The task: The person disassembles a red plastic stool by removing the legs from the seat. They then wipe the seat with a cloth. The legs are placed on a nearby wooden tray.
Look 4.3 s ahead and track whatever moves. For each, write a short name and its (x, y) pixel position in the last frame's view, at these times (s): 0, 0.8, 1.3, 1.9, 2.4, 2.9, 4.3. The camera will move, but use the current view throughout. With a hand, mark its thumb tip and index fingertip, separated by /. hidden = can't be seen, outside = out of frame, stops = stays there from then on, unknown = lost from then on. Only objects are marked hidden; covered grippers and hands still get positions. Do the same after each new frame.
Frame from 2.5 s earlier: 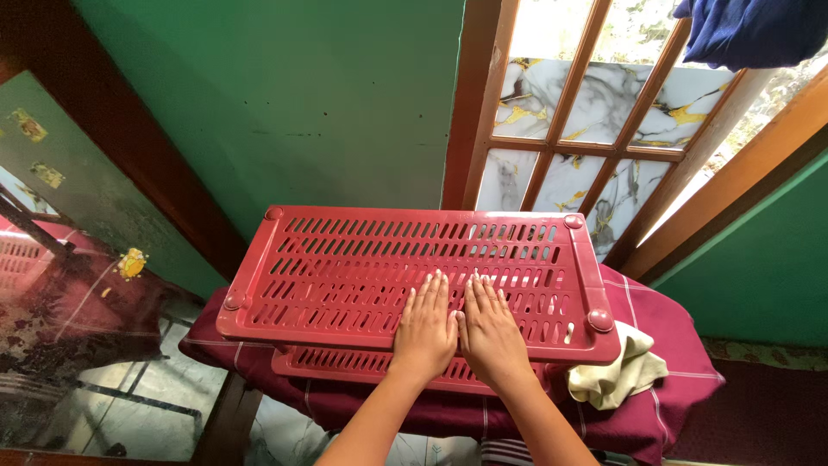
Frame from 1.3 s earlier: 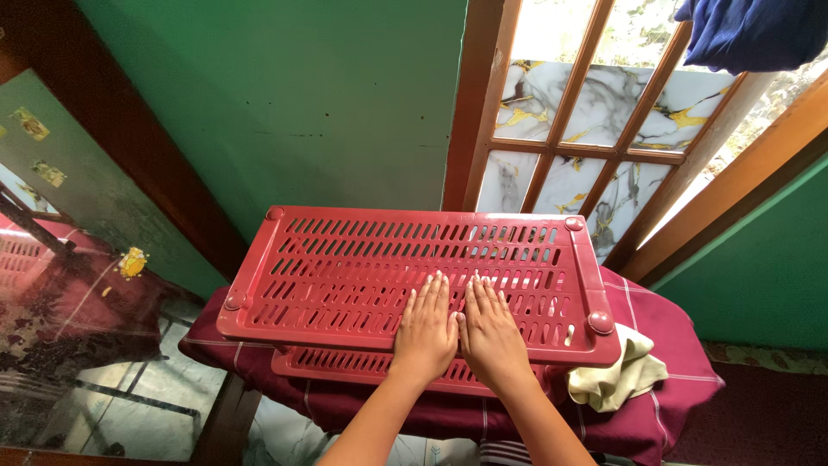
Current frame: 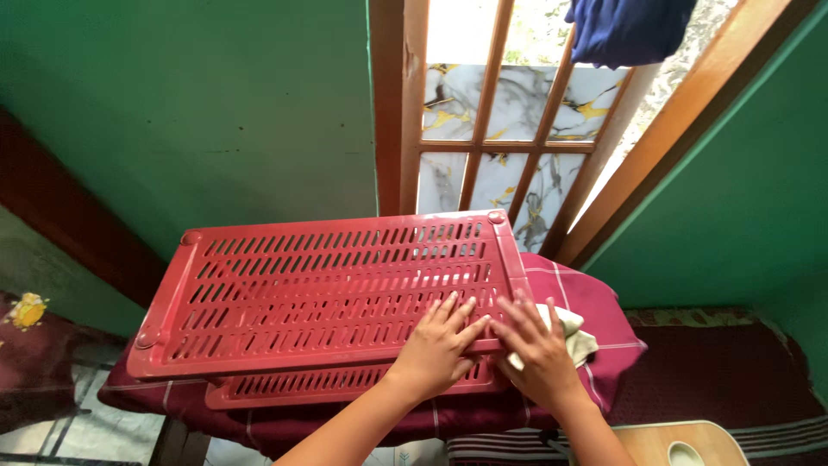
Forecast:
red slotted top panel with corner caps: (336, 291) (340, 268) (333, 264) (344, 242) (343, 238) (340, 231) (375, 267)
red slotted base panel with legs: (336, 386) (333, 367) (323, 364) (309, 360) (307, 357) (321, 353) (268, 337)
red plastic tube leg: hidden hidden hidden (255, 260) (261, 260) (262, 268) (284, 254)
red plastic tube leg: hidden (187, 336) (175, 323) (185, 254) (188, 255) (178, 283) (254, 206)
left hand: (471, 363)/(483, 316) (451, 354)/(467, 327) (442, 344)/(465, 314) (465, 326)/(478, 298) (484, 325)/(467, 297) (466, 300)/(438, 268) (495, 362)/(473, 323)
right hand: (499, 359)/(495, 318) (485, 352)/(492, 323) (497, 348)/(486, 330) (478, 331)/(474, 327) (482, 328)/(477, 322) (464, 314)/(466, 290) (447, 396)/(436, 398)

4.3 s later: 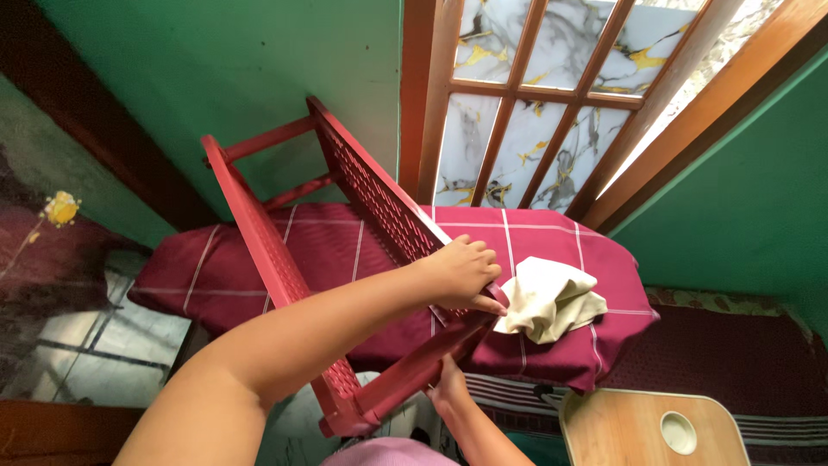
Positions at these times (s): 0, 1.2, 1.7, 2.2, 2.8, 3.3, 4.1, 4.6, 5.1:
red slotted top panel with corner caps: (388, 214) (363, 210) (350, 177) (346, 134) (445, 149) (456, 137) (456, 148) (435, 209) (488, 251)
red slotted base panel with legs: (278, 272) (164, 303) (152, 288) (95, 227) (221, 205) (214, 150) (280, 178) (262, 214) (315, 218)
red plastic tube leg: (298, 192) (277, 233) (273, 245) (261, 257) (343, 266) (364, 242) (372, 308) (339, 382) (336, 416)
red plastic tube leg: (269, 138) (234, 156) (237, 163) (241, 173) (353, 355) (360, 323) (378, 384) (338, 451) outside
left hand: (501, 318)/(483, 278) (375, 378)/(386, 333) (413, 325)/(402, 308) (395, 266)/(373, 253) (469, 80)/outside (434, 169)/(431, 113) (316, 291)/(291, 287) (280, 302)/(251, 283) (315, 272)/(294, 243)
right hand: (449, 346)/(438, 347) (456, 340)/(463, 315) (398, 267)/(416, 212) (391, 207)/(396, 156) outside (437, 173)/(517, 76) (449, 253)/(460, 248) (434, 276)/(446, 261) (486, 310)/(507, 276)

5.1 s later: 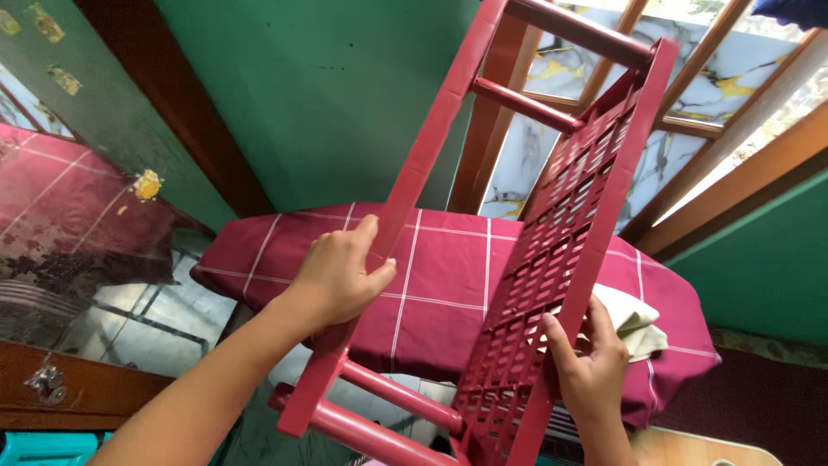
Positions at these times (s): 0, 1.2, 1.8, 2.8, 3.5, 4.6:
red slotted top panel with corner caps: (563, 259) (559, 245) (550, 247) (551, 231) (563, 206) (592, 206)
red slotted base panel with legs: (401, 207) (462, 171) (441, 174) (411, 173) (415, 175) (410, 161)
red plastic tube leg: (401, 396) (398, 327) (372, 293) (425, 334) (404, 301) (403, 269)
red plastic tube leg: (375, 443) (413, 317) (392, 295) (412, 240) (427, 203) (432, 143)
left hand: (389, 259)/(372, 229) (444, 265)/(450, 222) (436, 372)/(430, 339) (457, 343)/(451, 299) (465, 378)/(464, 336) (470, 316)/(448, 294)
right hand: (549, 318)/(570, 288) (442, 343)/(463, 314) (435, 379)/(451, 347) (484, 308)/(485, 280) (511, 246)/(515, 215) (503, 353)/(532, 332)

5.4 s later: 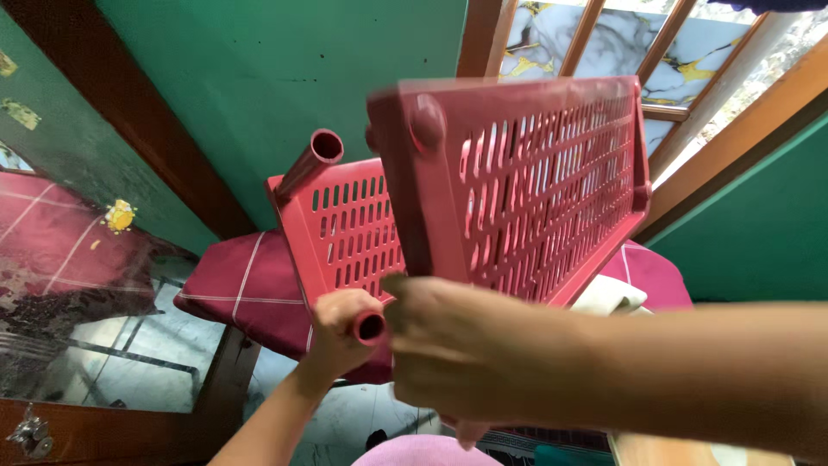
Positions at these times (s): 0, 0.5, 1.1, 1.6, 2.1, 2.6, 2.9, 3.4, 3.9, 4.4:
red slotted top panel with corner caps: (530, 194) (443, 152) (445, 172) (426, 204) (422, 210) (424, 216) (461, 210) (677, 318) outside outside
red slotted base panel with legs: (362, 233) (391, 293) (379, 317) (479, 282) stops
red plastic tube leg: (362, 324) hidden hidden hidden hidden hidden hidden (296, 324) stops
red plastic tube leg: (305, 168) hidden hidden hidden hidden hidden hidden (315, 238) stops
left hand: (386, 316)/(376, 312) (342, 263)/(332, 250) (348, 292)/(331, 272) (406, 333)/(409, 321) (397, 308)/(394, 293) (393, 317)/(388, 296) (421, 322)/(422, 301) (531, 387)/(542, 381) (561, 409)/(548, 355) outside/(632, 445)
right hand: (475, 429)/(469, 367) (326, 337)/(304, 263) (316, 331)/(308, 301) (317, 369)/(298, 342) (436, 294)/(454, 269) (503, 255)/(510, 249) (547, 267)/(555, 256) (653, 406)/(660, 397) outside outside

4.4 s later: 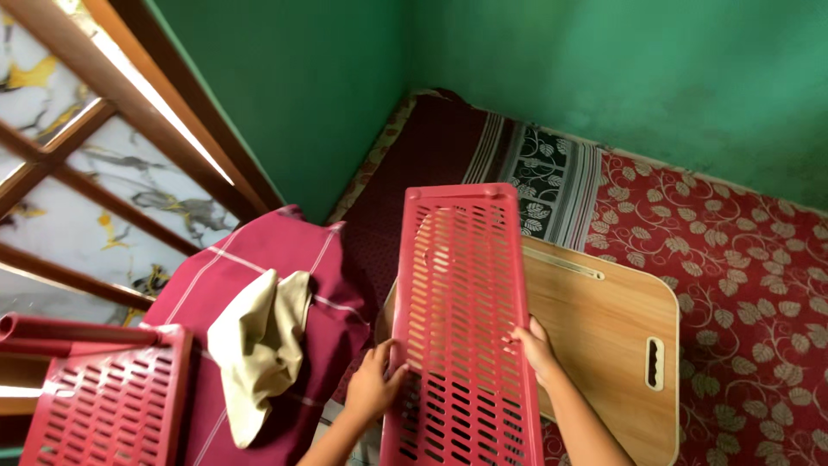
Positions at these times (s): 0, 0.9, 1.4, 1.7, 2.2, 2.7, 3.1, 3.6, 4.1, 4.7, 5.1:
red slotted top panel with corner caps: (462, 330) (467, 300) (461, 290) (466, 300) stops
red slotted base panel with legs: (103, 408) (103, 408) (103, 408) (103, 408) (103, 408) (153, 465) outside outside outside outside outside
left hand: (404, 369)/(391, 342) (420, 338)/(411, 308) (438, 356)/(427, 317) (427, 397)/(431, 381) outside outside outside outside outside outside outside
right hand: (516, 331)/(513, 320) (508, 320)/(526, 311) (454, 334)/(476, 308) (436, 334)/(454, 300) outside outside outside outside outside outside outside

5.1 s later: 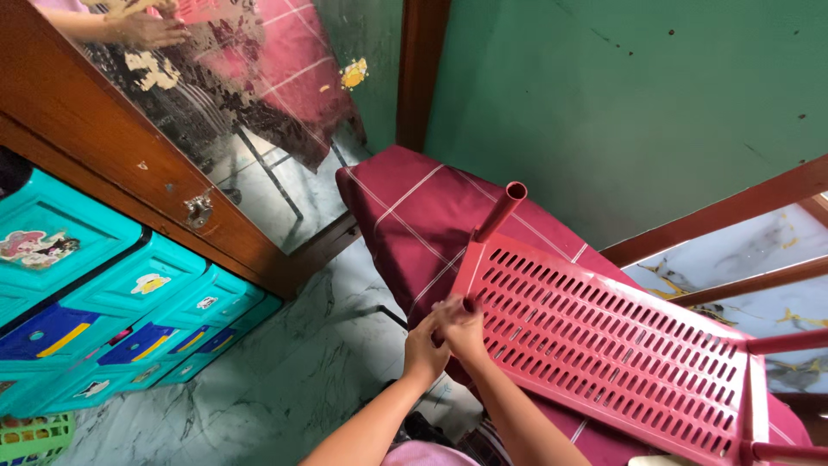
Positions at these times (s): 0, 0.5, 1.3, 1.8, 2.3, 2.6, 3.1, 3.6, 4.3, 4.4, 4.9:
red slotted base panel with legs: (602, 347) (608, 353) (617, 372) (617, 372) (617, 372) (617, 372) (617, 372) (617, 372) (617, 372) (617, 372) (613, 359)
red plastic tube leg: (459, 317) (511, 295) outside outside outside outside outside hidden hidden hidden hidden
red plastic tube leg: (499, 212) (499, 212) (499, 212) (499, 212) (499, 212) (499, 212) (499, 212) (499, 212) (499, 212) (499, 212) (499, 239)
left hand: (452, 332)/(447, 314) (459, 335)/(450, 306) outside outside outside outside outside outside (491, 347)/(491, 312) (487, 328)/(484, 294) (488, 271)/(478, 244)
right hand: (436, 304)/(444, 306) (483, 302)/(488, 304) outside outside outside outside outside outside (500, 338)/(507, 312) (493, 319)/(503, 294) (483, 243)/(491, 236)

